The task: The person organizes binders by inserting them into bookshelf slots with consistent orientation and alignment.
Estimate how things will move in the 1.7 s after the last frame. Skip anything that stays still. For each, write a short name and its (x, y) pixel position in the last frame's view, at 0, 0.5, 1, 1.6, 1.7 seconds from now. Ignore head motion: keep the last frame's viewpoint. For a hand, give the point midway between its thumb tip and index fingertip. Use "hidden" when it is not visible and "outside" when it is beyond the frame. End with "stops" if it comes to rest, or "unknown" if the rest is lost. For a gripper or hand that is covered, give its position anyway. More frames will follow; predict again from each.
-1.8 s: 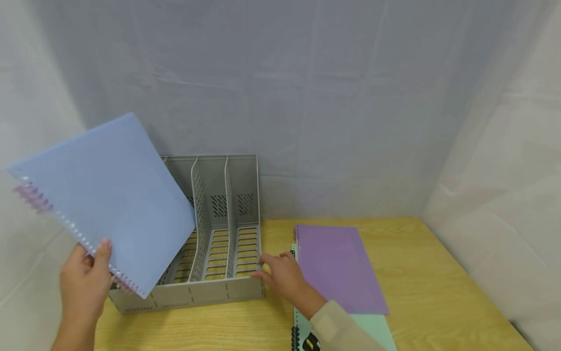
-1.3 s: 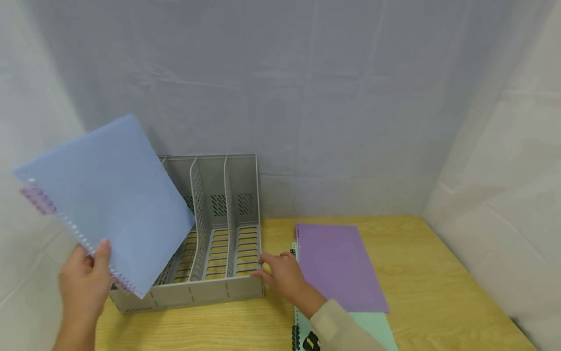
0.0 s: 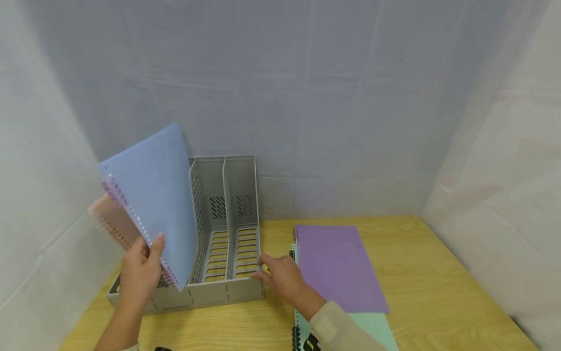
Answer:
left hand: (158, 232) (163, 229) (165, 225) stops

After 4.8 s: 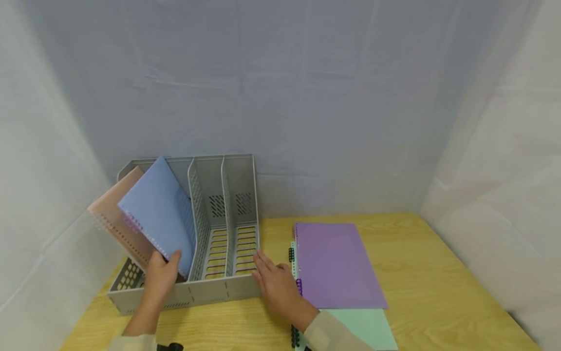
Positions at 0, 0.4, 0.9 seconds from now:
left hand: (169, 244) (149, 242) (136, 239)

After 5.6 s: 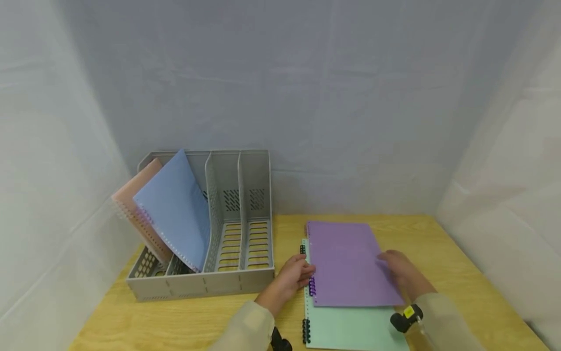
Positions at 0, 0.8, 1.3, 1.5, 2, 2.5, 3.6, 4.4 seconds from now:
purple spiral binder: (350, 263) (350, 264) (352, 264) (351, 259) (344, 257) (334, 257) (309, 264) hidden
left hand: (298, 257) (297, 256) (301, 260) (301, 257) (304, 256) (302, 259) (274, 246) unknown
right hand: (373, 251) (372, 255) (375, 255) (376, 252) (367, 251) (359, 250) (336, 248) unknown

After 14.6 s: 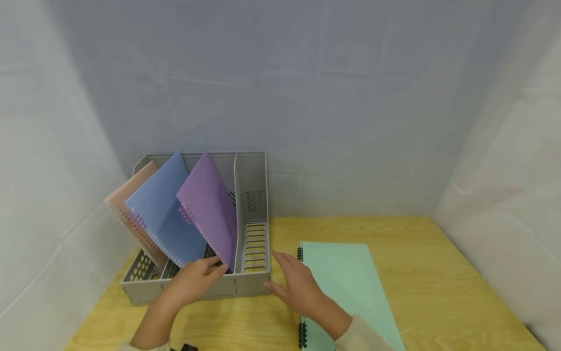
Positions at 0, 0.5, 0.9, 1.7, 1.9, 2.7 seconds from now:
left hand: (221, 258) (231, 242) (248, 241) (286, 264) (291, 268) (289, 273)
right hand: (263, 263) (275, 272) (285, 275) (309, 278) (312, 280) (342, 273)

